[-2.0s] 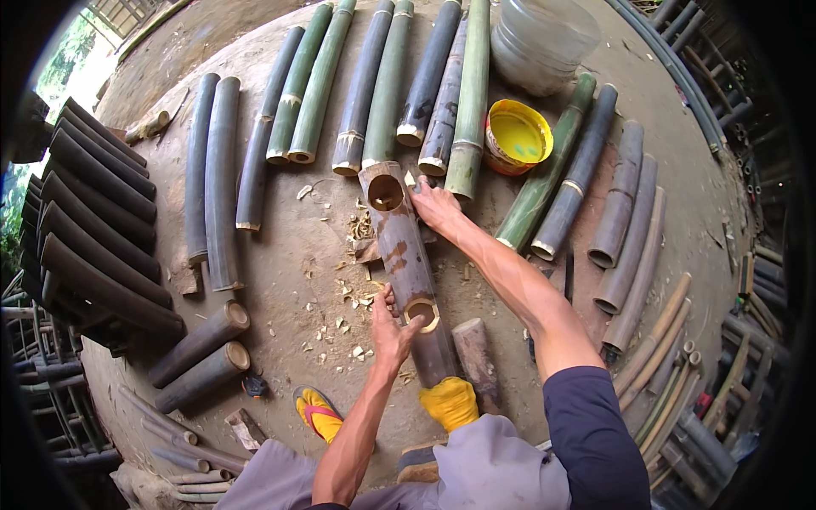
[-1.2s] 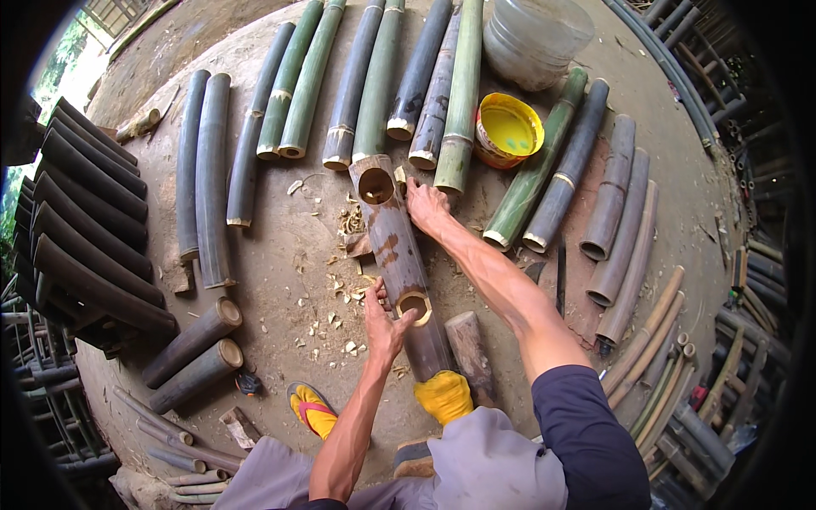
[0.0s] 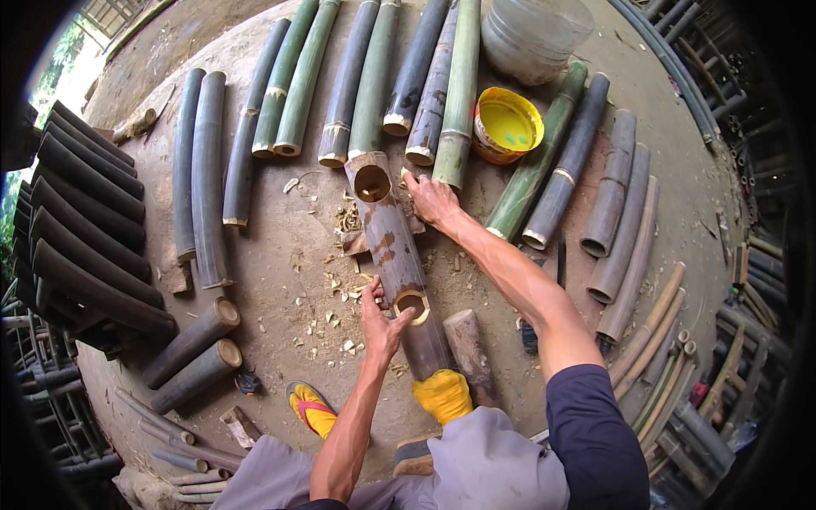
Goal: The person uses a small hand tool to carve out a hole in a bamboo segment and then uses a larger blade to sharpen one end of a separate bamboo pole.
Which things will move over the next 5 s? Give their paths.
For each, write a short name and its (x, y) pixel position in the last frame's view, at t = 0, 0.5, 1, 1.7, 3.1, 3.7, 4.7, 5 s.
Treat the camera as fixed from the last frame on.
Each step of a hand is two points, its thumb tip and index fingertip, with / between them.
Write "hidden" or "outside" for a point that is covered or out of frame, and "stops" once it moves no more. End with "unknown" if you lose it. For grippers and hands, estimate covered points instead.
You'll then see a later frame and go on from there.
curved carving knife with dark wrapped handle: (528, 334) (528, 334) (528, 334) (528, 334) (547, 351) (581, 179) (491, 276) (445, 321)
left hand: (413, 311)/(378, 278) (413, 310)/(377, 279) (413, 310)/(378, 279) (401, 310)/(375, 282) (426, 315)/(400, 295) (407, 298)/(390, 302) (457, 342)/(467, 316) (450, 322)/(472, 320)
right hand: (420, 195)/(414, 180) (405, 185)/(403, 179) (498, 101)/(507, 83) (531, 337)/(544, 315) (534, 368)/(550, 357) (584, 198)/(597, 173) (506, 328)/(503, 288) (500, 344)/(465, 323)

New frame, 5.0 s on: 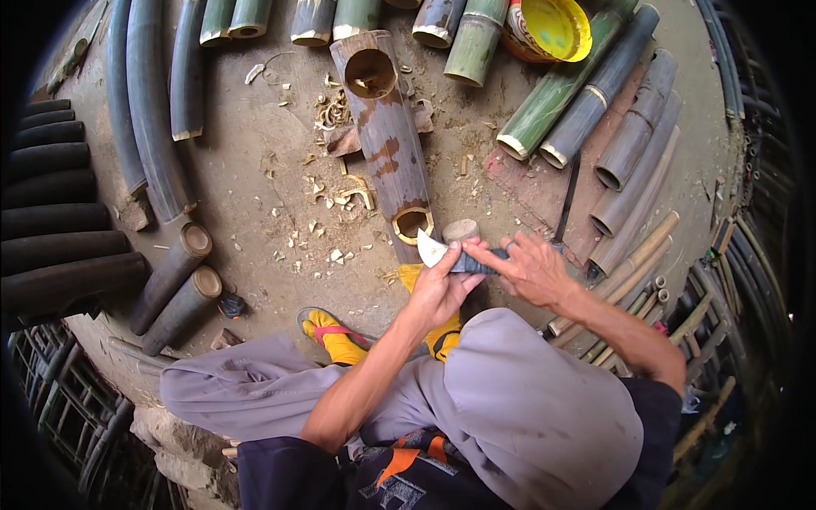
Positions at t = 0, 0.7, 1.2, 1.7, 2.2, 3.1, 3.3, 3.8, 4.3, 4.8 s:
curved carving knife with dark wrapped handle: (459, 259) (444, 277) (454, 215) (458, 230) (454, 229) (467, 234) (423, 228) (347, 294) (333, 231) (332, 250)
left hand: (455, 241)/(477, 237) (436, 262)/(444, 274) (430, 218)/(450, 209) (446, 230)/(464, 221) (456, 225)/(467, 229) (484, 291)/(486, 245) (432, 269)/(414, 245) (357, 304)/(343, 293) (305, 238)/(306, 229) (308, 257)/(309, 245)
right hand: (505, 271)/(472, 246) (453, 307)/(443, 260) (467, 230)/(460, 210) (482, 239)/(462, 224) (479, 249)/(460, 219) (467, 263)/(447, 216) (445, 263)/(432, 212) (367, 285)/(352, 279) (342, 255)/(337, 224) (345, 274)/(334, 237)

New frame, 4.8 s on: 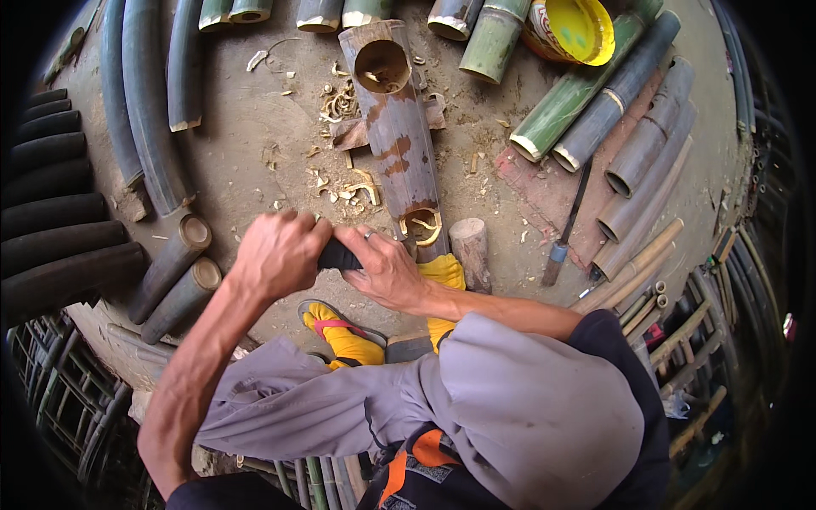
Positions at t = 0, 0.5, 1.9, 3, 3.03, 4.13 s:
curved carving knife with dark wrapped handle: (338, 252) (342, 253) (360, 304) (411, 325) (405, 324) (366, 234)
left hand: (311, 253)/(313, 240) (315, 262)/(313, 245) (370, 308)/(360, 291) (423, 327)/(408, 313) (414, 323)/(400, 308) (391, 293)/(372, 270)
right hand: (349, 271)/(339, 235) (350, 272)/(342, 233) (373, 287)/(353, 286) (417, 308)/(410, 310) (409, 302)/(401, 304) (423, 281)/(434, 215)

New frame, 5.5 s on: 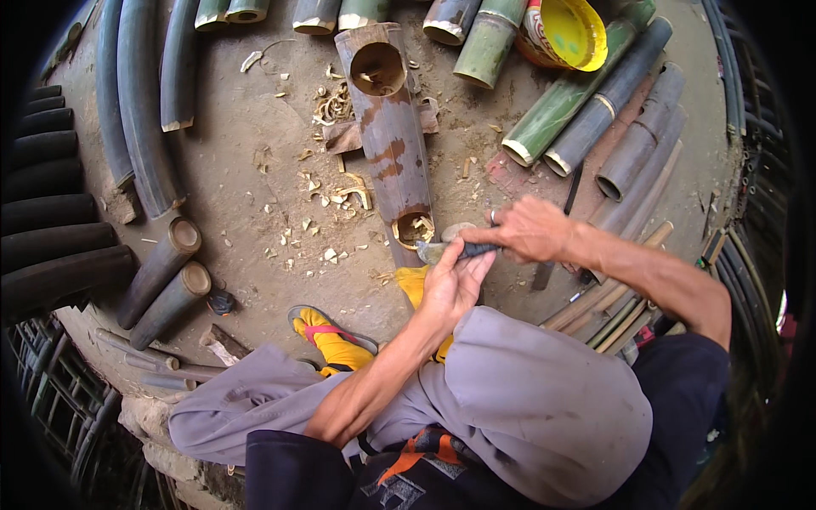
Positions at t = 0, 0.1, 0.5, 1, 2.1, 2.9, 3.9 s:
curved carving knife with dark wrapped handle: (467, 249) (468, 260) (429, 277) (448, 227) (327, 246) (371, 318) (381, 214)
left hand: (456, 238)/(472, 231) (452, 248)/(467, 246) (426, 250)/(433, 265) (438, 218)/(455, 203) (300, 256)/(303, 231) (378, 331)/(368, 311) (344, 195)/(349, 187)
right hand: (505, 249)/(467, 231) (494, 272)/(458, 244) (432, 303)/(430, 268) (469, 221)/(453, 199) (342, 269)/(332, 226) (392, 302)/(383, 298) (379, 226)/(381, 179)

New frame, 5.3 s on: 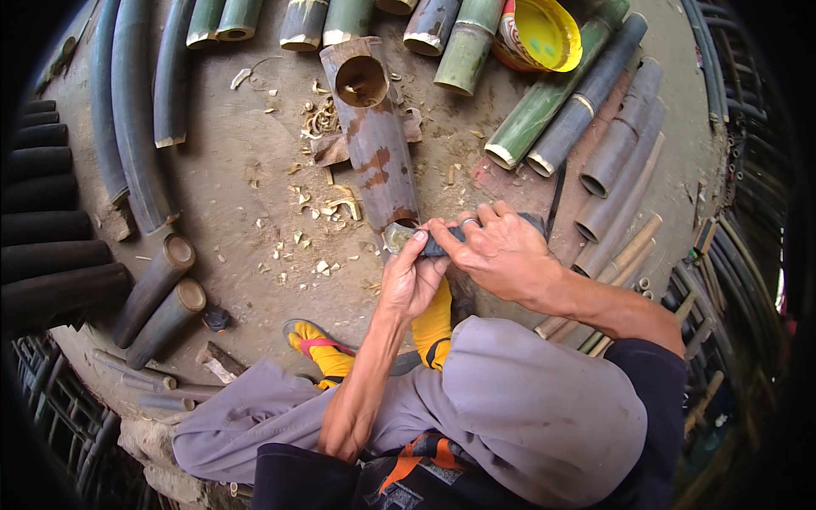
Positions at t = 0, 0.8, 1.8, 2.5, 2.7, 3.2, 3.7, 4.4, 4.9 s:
curved carving knife with dark wrapped handle: (444, 238) (434, 290) (454, 255) (515, 209) (516, 229) stops
light green bamboo pole: (471, 37) (471, 37) (471, 37) (471, 37) (471, 37) (507, 31) (473, 206) (484, 258) (471, 191)
pale notched wooden block: (221, 362) (221, 362) (221, 362) (221, 362) (221, 362) (221, 362) (221, 362) (306, 263) (274, 277)
left hand: (418, 232)/(437, 221) (424, 298)/(421, 281) (438, 270)/(450, 271) (333, 183)/(331, 174) (369, 210)/(365, 201) (341, 212)/(337, 200) (217, 362)/(194, 359) (303, 300)/(275, 266) (288, 315)/(254, 294)
right hand: (463, 251)/(444, 219) (439, 311)/(427, 276) (465, 261)/(459, 252) (496, 212)/(526, 191) (447, 110)/(490, 89) (504, 118)/(478, 111) (500, 271)/(478, 253) (465, 322)/(452, 289) (447, 286)/(459, 259)

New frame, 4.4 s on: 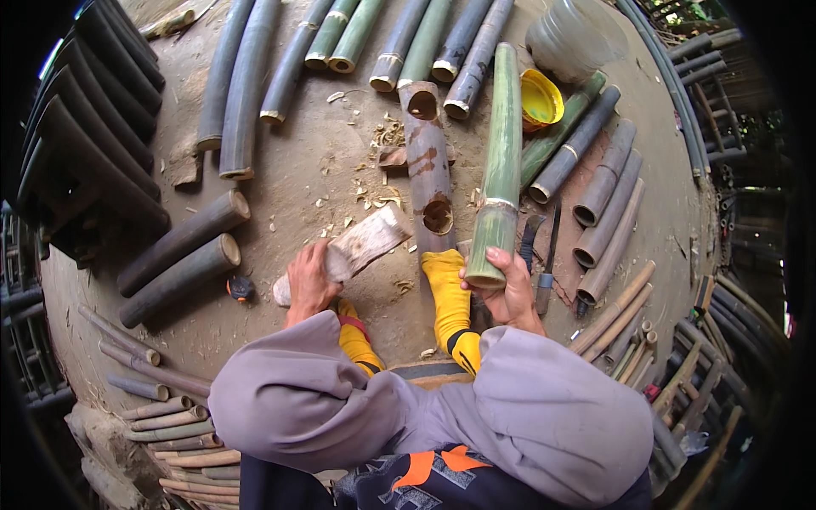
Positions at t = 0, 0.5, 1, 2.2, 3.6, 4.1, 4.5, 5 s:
long straight machete: (551, 255) (551, 255) (551, 255) (551, 255) (551, 255) (555, 249) (488, 236) (428, 194)
light green bamboo pole: (502, 163) (490, 163) (495, 162) (535, 197) (214, 271) (226, 247) (234, 256) (239, 259)
pale notched wooden block: (347, 252) (307, 274) (307, 283) (379, 231) (431, 207) stops
left hand: (335, 285)/(321, 244) (310, 312)/(285, 281) (309, 322)/(280, 306) (351, 266)/(337, 222) (128, 280)/(140, 234) (150, 249)/(154, 217) (164, 261)/(175, 228) (166, 265)/(174, 233)
right hand: (492, 251)/(479, 244) (472, 259)/(481, 249) (465, 252)/(483, 243) (519, 335)/(510, 303) (519, 217)/(529, 198) (542, 288)/(559, 278) (489, 282)/(504, 255) (446, 259)/(460, 240)

